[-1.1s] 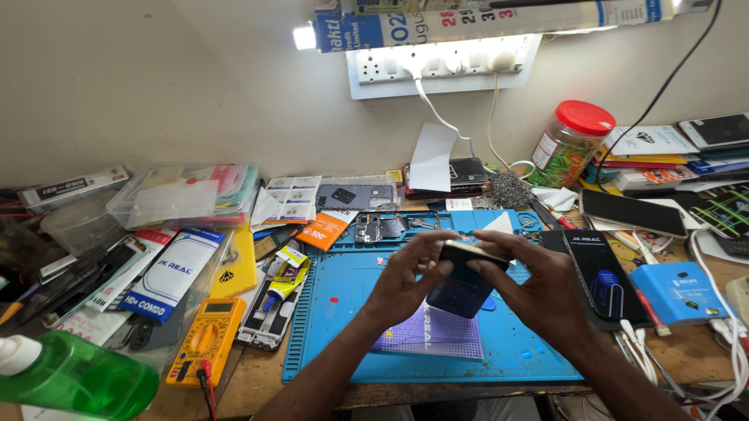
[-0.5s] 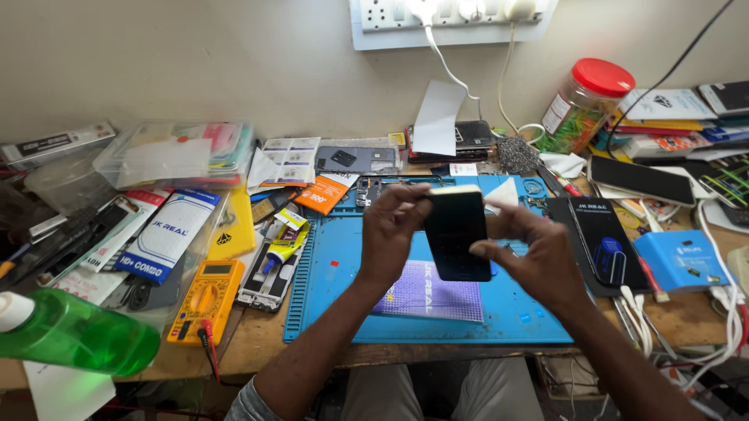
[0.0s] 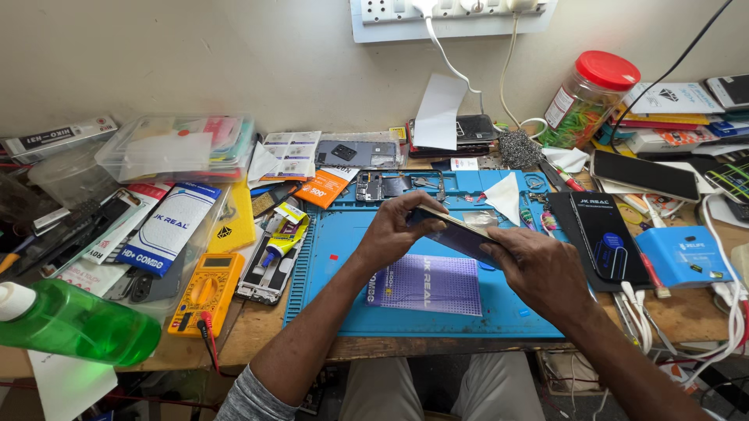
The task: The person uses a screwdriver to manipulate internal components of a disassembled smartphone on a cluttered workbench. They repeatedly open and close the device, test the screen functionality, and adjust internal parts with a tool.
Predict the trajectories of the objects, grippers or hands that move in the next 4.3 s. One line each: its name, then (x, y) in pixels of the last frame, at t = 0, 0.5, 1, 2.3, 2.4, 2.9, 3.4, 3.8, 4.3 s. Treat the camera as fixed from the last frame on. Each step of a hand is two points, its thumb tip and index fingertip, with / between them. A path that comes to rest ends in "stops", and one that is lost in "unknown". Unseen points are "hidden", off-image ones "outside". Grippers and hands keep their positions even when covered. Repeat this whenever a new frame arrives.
smartphone with pale green-gold back: (459, 235) (471, 232) (465, 216) (406, 248) (409, 247) (371, 252) (356, 270) (382, 283) (462, 284)
left hand: (445, 226)/(446, 215) (441, 228)/(441, 218) (430, 211)/(424, 174) (354, 229)/(426, 220) (360, 227)/(428, 220) (328, 231)/(392, 223) (310, 253)/(370, 236) (332, 266)/(393, 255) (365, 276)/(365, 260)
right hand: (485, 251)/(486, 228) (501, 253)/(503, 228) (501, 263)/(506, 229) (457, 294)/(456, 269) (457, 297)/(453, 274) (541, 278)/(544, 257) (513, 259)/(503, 250) (462, 300)/(451, 278) (487, 297)/(480, 279)

